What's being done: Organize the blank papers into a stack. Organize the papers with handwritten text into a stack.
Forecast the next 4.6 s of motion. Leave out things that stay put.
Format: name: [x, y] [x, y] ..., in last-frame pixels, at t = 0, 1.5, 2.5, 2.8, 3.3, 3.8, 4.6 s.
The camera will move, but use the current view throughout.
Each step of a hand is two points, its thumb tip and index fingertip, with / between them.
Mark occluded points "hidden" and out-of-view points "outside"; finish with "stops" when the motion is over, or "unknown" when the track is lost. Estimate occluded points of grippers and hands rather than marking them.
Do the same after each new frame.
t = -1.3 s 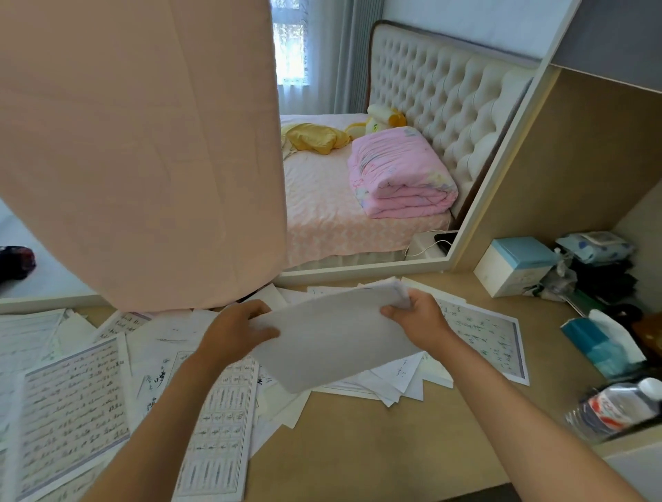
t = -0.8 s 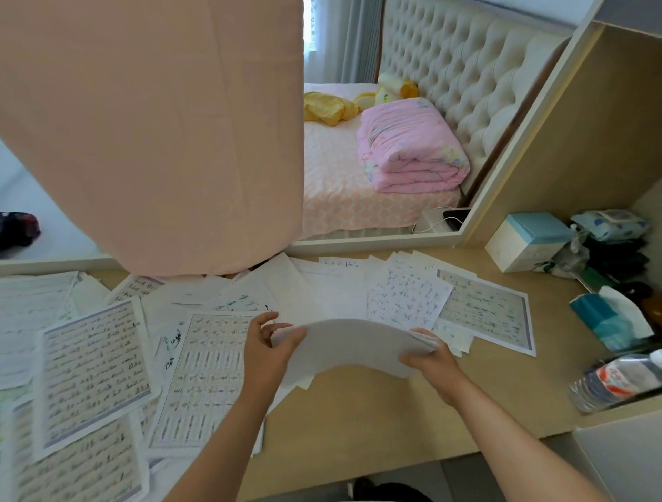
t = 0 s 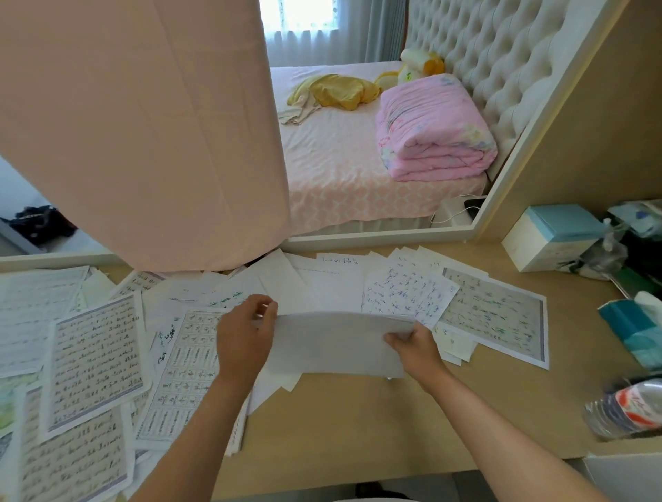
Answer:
stack of blank white papers: [336, 344] [203, 376] [216, 345] stops
white sheet with blue handwriting: [409, 292] [409, 292] [407, 304] [404, 303] [428, 312] [398, 329] hidden
purple-bordered sheet with green handwriting: [494, 314] [494, 314] [494, 314] [494, 314] [494, 314] [490, 329] [412, 350]
left hand: [273, 303]/[275, 306] [176, 366]/[162, 350] [382, 317]/[373, 288] [390, 320]/[379, 294] [399, 291]/[399, 287] [376, 308]/[368, 304] [381, 322]/[382, 328]
right hand: [387, 335]/[385, 327] [240, 376]/[241, 373] [446, 312]/[456, 307] [424, 306]/[427, 306] [460, 298]/[453, 292] [466, 306]/[478, 280] [426, 316]/[440, 322]

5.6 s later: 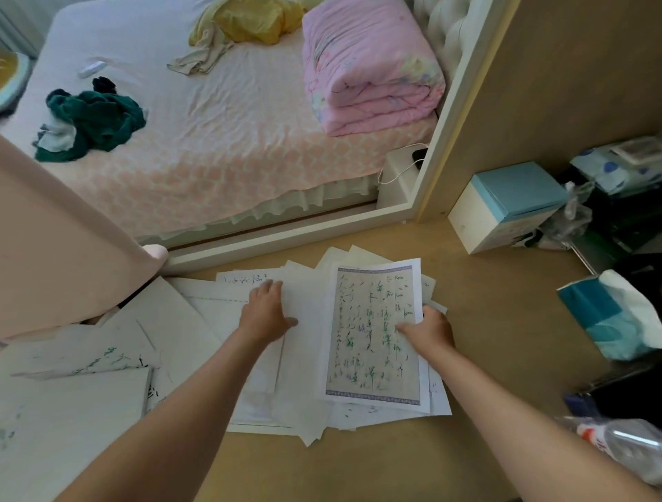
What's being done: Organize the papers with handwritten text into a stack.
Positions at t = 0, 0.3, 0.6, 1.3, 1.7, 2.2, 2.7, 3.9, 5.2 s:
purple-bordered sheet with green handwriting: [374, 333] [344, 323] [334, 332] hidden hidden hidden hidden hidden hidden
white sheet with a line of small print: [236, 326] [236, 322] [238, 334] [348, 346] [332, 352] [304, 366] [295, 378] [295, 375] hidden
paper stack topped by cream character-grid sheet: hidden hidden hidden hidden hidden hidden hidden [199, 346] [244, 364]
left hand: [298, 320]/[278, 280] [291, 323]/[272, 281] [251, 337]/[262, 330] [270, 326]/[256, 303] [285, 325]/[270, 317] [274, 364]/[272, 354] [262, 370]/[266, 357] [228, 382]/[242, 355] [197, 358]/[202, 350]
right hand: [397, 323]/[406, 318] [375, 313]/[376, 303] [365, 321]/[366, 310] [380, 328]/[382, 326] [366, 328]/[379, 314] [381, 326]/[402, 299] [359, 332]/[371, 308] [332, 357]/[321, 348] [333, 363]/[324, 350]

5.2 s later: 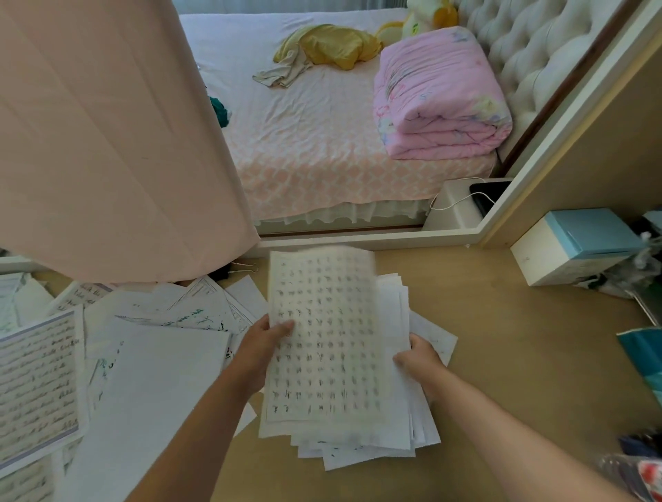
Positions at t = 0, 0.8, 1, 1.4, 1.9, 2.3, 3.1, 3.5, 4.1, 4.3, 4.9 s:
paper stack topped by cream character-grid sheet: [325, 342] [373, 360] [371, 360] [398, 353] [373, 398] [290, 417] [365, 419] [385, 426] [326, 408] [316, 410] [323, 398]
white sheet with sparse blue writing: hidden [308, 314] [306, 317] [299, 353] [265, 370] hidden hidden hidden hidden hidden hidden
white sheet with blue-green writing: hidden hidden hidden hidden hidden hidden [293, 364] [308, 367] hidden hidden hidden
left hand: [293, 326]/[295, 321] [304, 336]/[278, 318] [298, 325]/[293, 328] [287, 361]/[275, 353] [242, 368]/[244, 388] [242, 407]/[241, 402] [294, 393]/[297, 363] [328, 392]/[315, 372] [260, 413]/[250, 410] [272, 402]/[235, 381] [276, 382]/[260, 374]
right hand: [399, 357]/[391, 345] [407, 339]/[412, 321] [403, 333]/[402, 323] [426, 340]/[428, 334] [397, 367]/[387, 355] [323, 397]/[321, 378] [394, 418]/[402, 411] [418, 428]/[426, 422] [356, 378]/[362, 363] [346, 383]/[357, 351] [351, 368]/[350, 356]

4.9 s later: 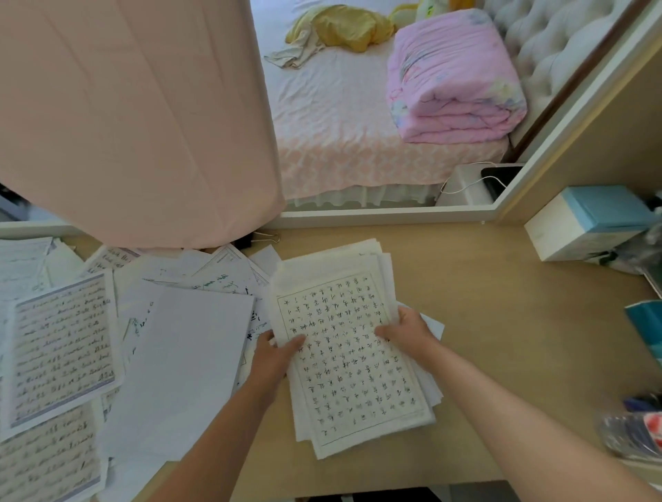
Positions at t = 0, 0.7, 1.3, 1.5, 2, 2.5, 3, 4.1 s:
paper stack topped by cream character-grid sheet: [349, 354] [358, 363] [349, 322] [357, 290] [343, 358] [350, 341] [350, 321] [353, 305]
left hand: [304, 338]/[286, 333] [324, 357]/[294, 345] [309, 297]/[304, 290] [309, 281]/[306, 271] [303, 320]/[270, 299] [306, 336]/[277, 311] [314, 320]/[292, 297] [271, 302]/[270, 300]
right hand: [375, 327]/[374, 317] [373, 330]/[381, 319] [388, 313]/[387, 298] [392, 299]/[395, 281] [389, 328]/[398, 307] [394, 331]/[399, 310] [390, 311]/[391, 291] [400, 277]/[395, 265]

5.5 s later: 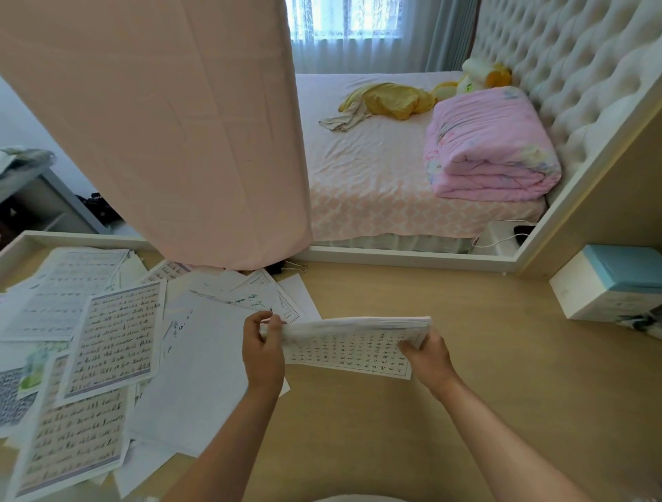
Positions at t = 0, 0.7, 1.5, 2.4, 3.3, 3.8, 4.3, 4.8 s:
stack of blank white papers: [199, 375] [199, 375] [199, 375] [199, 375] [148, 443] hidden hidden hidden
paper stack topped by cream character-grid sheet: [350, 347] [364, 341] [353, 321] [204, 364] [210, 377] [243, 321] [336, 346] [338, 358]
left hand: [275, 317]/[276, 316] [341, 311]/[344, 309] [318, 324]/[305, 314] [167, 344]/[167, 325] [170, 360]/[167, 329] [191, 299]/[196, 282] [293, 331]/[281, 307] [275, 300]/[280, 303]
right hand: [402, 344]/[402, 333] [404, 304]/[404, 298] [382, 335]/[388, 315] [224, 357]/[232, 346] [217, 375]/[237, 353] [253, 332]/[256, 304] [363, 366]/[373, 335] [373, 367]/[382, 342]

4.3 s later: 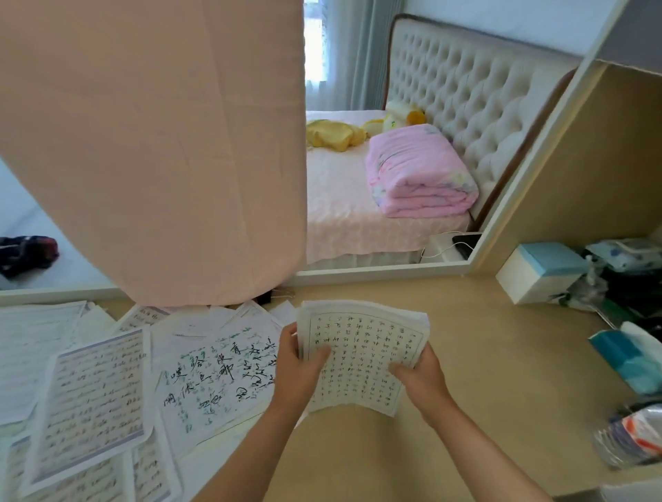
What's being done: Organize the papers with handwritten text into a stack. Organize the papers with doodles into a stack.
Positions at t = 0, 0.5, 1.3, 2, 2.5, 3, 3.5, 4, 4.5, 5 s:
paper stack topped by cream character-grid sheet: [359, 357] [372, 367] [362, 366] [430, 376] [440, 371] [426, 365] stops
sheet with bold black calligraphy and green scribbles: [222, 381] [222, 381] [222, 381] [222, 381] [222, 381] [222, 381] [240, 389] [253, 363] [241, 317] [197, 360]
cream bordered sheet with green writing: hidden hidden hidden hidden hidden hidden hidden hidden [206, 419] [237, 438]
left hand: [328, 347]/[314, 327] [321, 318]/[323, 321] [320, 368]/[317, 354] [411, 370]/[400, 360] [413, 359]/[395, 344] [285, 356]/[281, 351] [191, 387]/[174, 343] [192, 342]/[188, 344] [188, 331]/[190, 327] [151, 376]/[152, 366]
right hand: [392, 369]/[396, 339] [402, 366]/[408, 342] [395, 375]/[400, 357] [457, 361]/[461, 349] [459, 354]/[462, 334] [328, 359]/[320, 354] [259, 373]/[286, 350] [283, 351]/[317, 335] [257, 337]/[261, 333] [249, 383]/[246, 361]

